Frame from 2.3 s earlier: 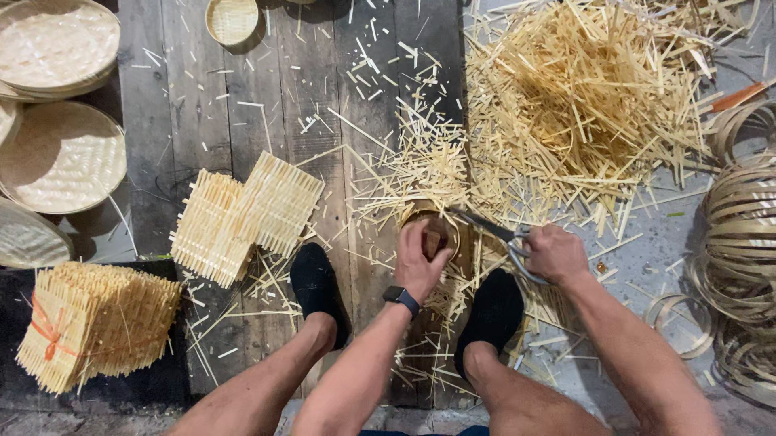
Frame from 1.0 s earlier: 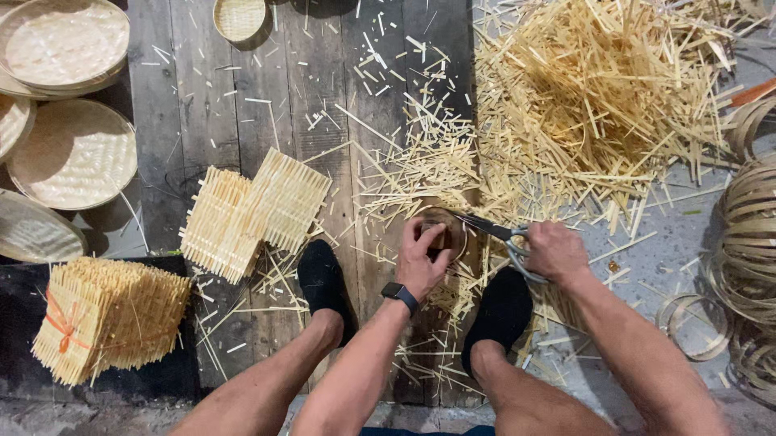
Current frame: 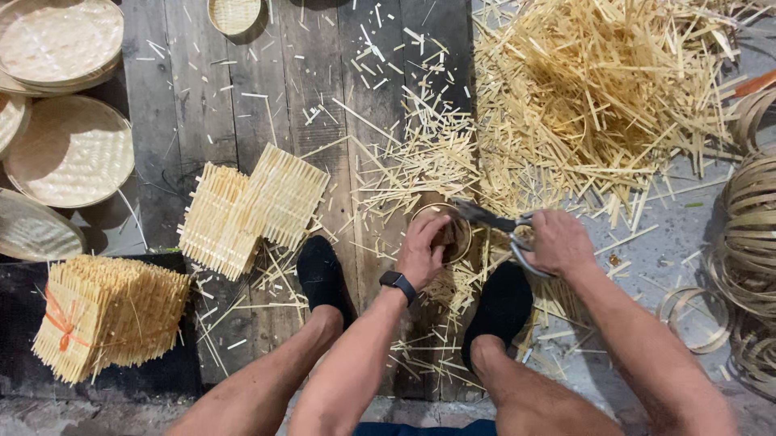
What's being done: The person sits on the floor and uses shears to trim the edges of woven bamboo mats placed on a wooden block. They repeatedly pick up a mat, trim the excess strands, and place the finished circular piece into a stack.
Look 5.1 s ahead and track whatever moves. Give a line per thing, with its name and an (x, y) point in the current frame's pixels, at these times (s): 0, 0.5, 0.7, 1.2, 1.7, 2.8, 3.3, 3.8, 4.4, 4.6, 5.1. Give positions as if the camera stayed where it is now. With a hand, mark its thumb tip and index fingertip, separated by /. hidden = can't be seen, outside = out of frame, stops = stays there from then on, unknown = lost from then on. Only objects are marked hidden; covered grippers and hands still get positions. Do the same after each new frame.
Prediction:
large metal shears: (507, 226) (548, 216) (548, 215) (558, 209) stops
small round bamboo basket: (440, 234) (443, 233) (444, 240) (454, 256) (445, 246) (393, 222) outside stops
round wooden mold with handle: (445, 235) (443, 233) (444, 242) (451, 251) (445, 240) (486, 257) (457, 248) (434, 240) (436, 239) (435, 238) hidden
square woven bamboo mat: (285, 196) (285, 196) (285, 196) (285, 196) (285, 196) (285, 196) (285, 196) (285, 196) (283, 191) (273, 194) (422, 237)
left hand: (438, 249)/(445, 219) (430, 216)/(415, 201) (430, 215)/(428, 210) (438, 222)/(438, 219) (428, 253)/(431, 250) (377, 193)/(373, 199) (438, 235)/(446, 247) (394, 223)/(389, 215) (309, 223)/(283, 194) (307, 213)/(296, 182) (426, 289)/(456, 275)
right hand: (516, 243)/(541, 227) (544, 238)/(572, 237) (535, 241)/(557, 224) (476, 243)/(478, 244) (466, 250)/(471, 256) (502, 250)/(495, 250) (485, 241)/(461, 241) (459, 238)/(456, 234) (467, 243)/(464, 253) (468, 243)/(464, 250) (481, 231)/(471, 230)

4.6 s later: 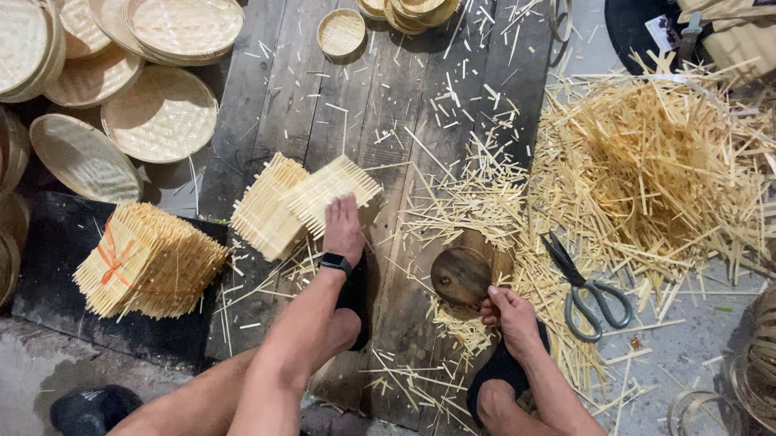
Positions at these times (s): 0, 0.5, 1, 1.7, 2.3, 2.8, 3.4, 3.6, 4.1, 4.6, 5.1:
square woven bamboo mat: (332, 196) (465, 268) (466, 271) (483, 265) (493, 281) stops
thin bamboo ring: (706, 419) (706, 419) (706, 419) (706, 419) (670, 367) (599, 264) (546, 257) (537, 292) (500, 355) (503, 331) (510, 275)
thin bamboo ring: (696, 418) (696, 418) (696, 418) (696, 418) (669, 370) stops
left hand: (349, 223)/(349, 192) (449, 321)/(483, 314) (432, 274)/(427, 264) (435, 267)/(430, 256) (429, 235)/(399, 212) (551, 274)/(570, 266) (565, 353)/(569, 339) (521, 344)/(533, 332) (478, 254)/(469, 316) (473, 244)/(494, 286) (479, 242)/(476, 259)
right hand: (494, 290)/(488, 297) (511, 281)/(501, 278) (496, 289)/(501, 288) (513, 285)/(518, 283) (666, 388)/(665, 382) (647, 326)/(625, 307) (559, 338)/(568, 317) (546, 347)/(551, 329) (471, 340)/(492, 324) (481, 314)/(494, 295) (574, 268)/(535, 282)

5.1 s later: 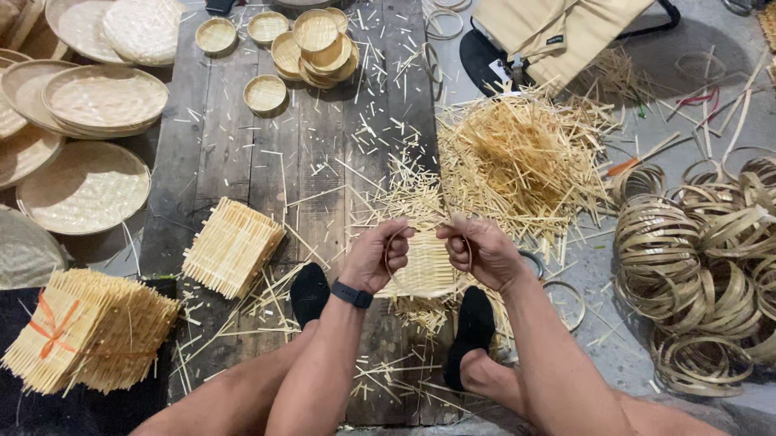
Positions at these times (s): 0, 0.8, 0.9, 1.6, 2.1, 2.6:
left hand: (399, 219)/(401, 232) (395, 221)/(395, 236) (392, 222)/(394, 237) (386, 232)/(395, 249) (391, 233)/(397, 245) (390, 231)/(387, 247)
right hand: (463, 216)/(443, 236) (452, 222)/(450, 247) (451, 224)/(449, 245) (459, 220)/(462, 246) (446, 224)/(444, 248) (440, 229)/(444, 253)

